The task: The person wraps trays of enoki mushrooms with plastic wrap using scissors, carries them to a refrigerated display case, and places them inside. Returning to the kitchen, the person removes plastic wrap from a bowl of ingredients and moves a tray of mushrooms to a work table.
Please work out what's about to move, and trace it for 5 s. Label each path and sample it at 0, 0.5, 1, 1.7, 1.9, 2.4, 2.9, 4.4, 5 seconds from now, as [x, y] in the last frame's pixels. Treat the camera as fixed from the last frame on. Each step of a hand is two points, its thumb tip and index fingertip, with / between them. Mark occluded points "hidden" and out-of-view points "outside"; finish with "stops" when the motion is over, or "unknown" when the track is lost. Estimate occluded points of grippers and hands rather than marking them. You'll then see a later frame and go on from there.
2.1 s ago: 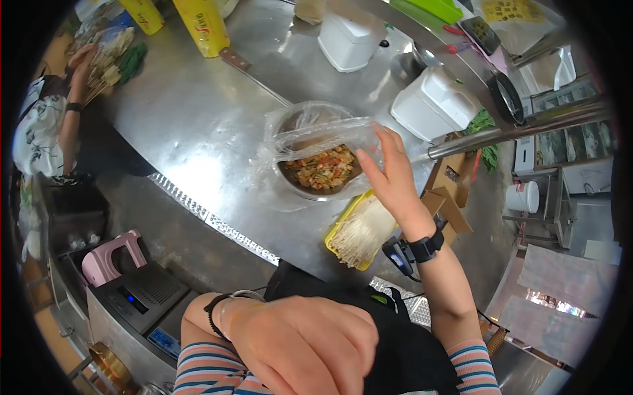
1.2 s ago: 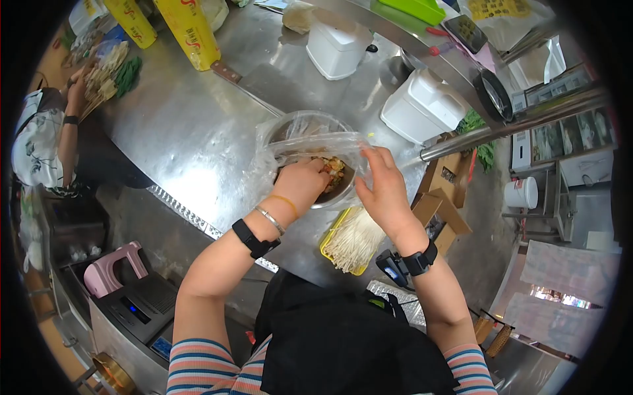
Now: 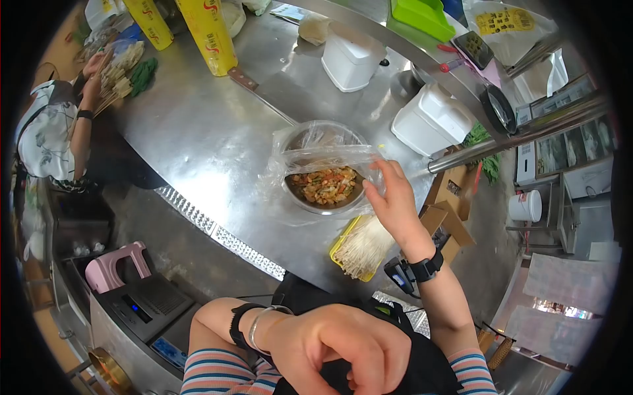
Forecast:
clear plastic wrap sheet: [324, 157] [324, 156] [326, 159] [305, 194] [310, 192] [313, 190] [314, 190] [310, 192] [322, 195]
left hand: outside outside [285, 183]/[259, 147] [234, 205]/[240, 202] [260, 231]/[262, 229] [296, 208]/[280, 189] [289, 209]/[295, 207] [294, 233]/[296, 223] [288, 242]/[297, 225]
right hand: [369, 181]/[374, 156] [367, 183]/[372, 156] [370, 209]/[386, 164] [353, 248]/[342, 239] [319, 259]/[312, 252] [312, 266]/[303, 257] [316, 273]/[305, 265] [306, 227]/[298, 236] [296, 233]/[291, 236]

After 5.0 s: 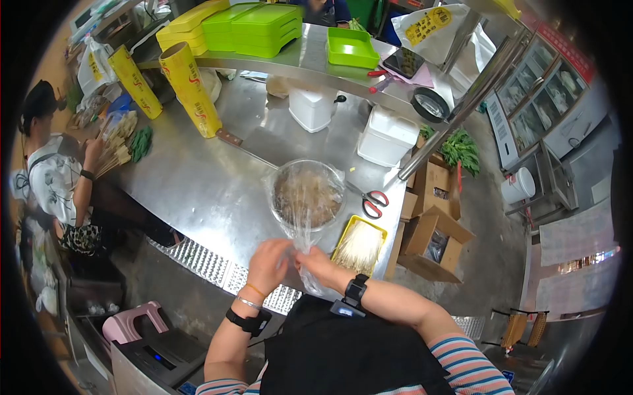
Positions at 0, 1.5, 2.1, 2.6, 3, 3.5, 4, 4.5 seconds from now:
clear plastic wrap sheet: [307, 215] [300, 213] [300, 209] [302, 205] [295, 211] [295, 210] [295, 207] [297, 204]
left hand: [286, 256]/[290, 240] [307, 238]/[306, 237] [317, 249]/[315, 246] [301, 234]/[310, 236] [317, 261]/[323, 245] [317, 252]/[320, 242] [299, 232]/[311, 238] [301, 244]/[304, 241]
right hand: [293, 253]/[290, 257] [312, 264]/[317, 243] [322, 247]/[326, 243] [322, 278]/[313, 271] [312, 264]/[302, 250] [308, 259]/[301, 241] [316, 250]/[316, 232] [309, 243]/[309, 225]

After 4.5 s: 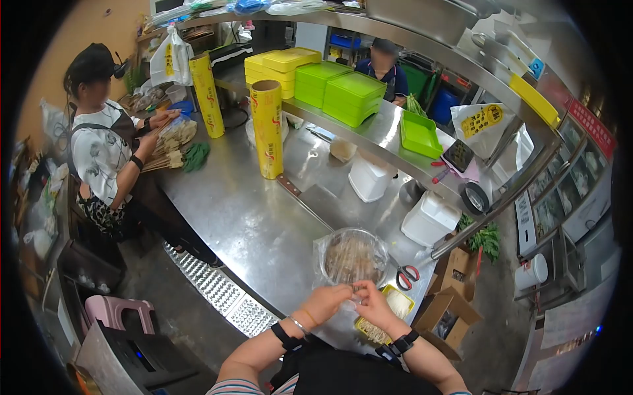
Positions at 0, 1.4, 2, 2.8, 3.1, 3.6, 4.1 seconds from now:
yellow tray of enoki mushrooms: [389, 313] [389, 313] [390, 315] [477, 381] [507, 375] [547, 344] [567, 289]
left hand: [343, 300]/[347, 298] [317, 280]/[311, 273] [351, 315]/[351, 307] [437, 373]/[434, 373] [469, 362]/[466, 361] [525, 325]/[522, 324] [509, 298]/[505, 300]
right hand: [351, 300]/[353, 285] [431, 299]/[430, 296] [411, 304]/[408, 301] [481, 388]/[480, 386] [506, 387]/[506, 386] [547, 356]/[547, 357] [567, 299]/[566, 300]

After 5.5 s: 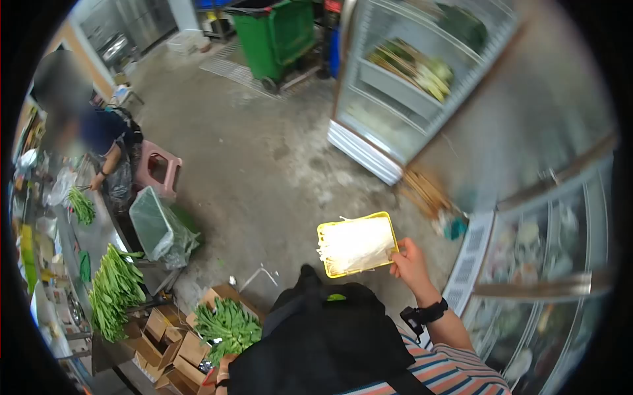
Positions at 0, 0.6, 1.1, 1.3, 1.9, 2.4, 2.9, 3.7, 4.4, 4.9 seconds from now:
yellow tray of enoki mushrooms: [358, 244] [258, 84] [188, 54] [174, 52] [122, 66] [99, 86] [79, 118] [80, 143] stops
left hand: [239, 353]/[237, 348] [209, 214]/[213, 221] [161, 138]/[162, 144] [149, 87]/[149, 90] [113, 83]/[114, 87] [87, 111]/[87, 114] [84, 137]/[82, 140] [87, 134]/[88, 136] [83, 139]/[84, 140] [89, 130]/[89, 132]
right hand: [389, 249]/[393, 245] [278, 69]/[279, 67] [198, 40]/[198, 39] [183, 39]/[183, 38] [127, 57]/[128, 57] [102, 78]/[102, 78] [80, 112]/[80, 113] [78, 146]/[77, 148] [87, 120]/[88, 119] [116, 84]/[117, 84]

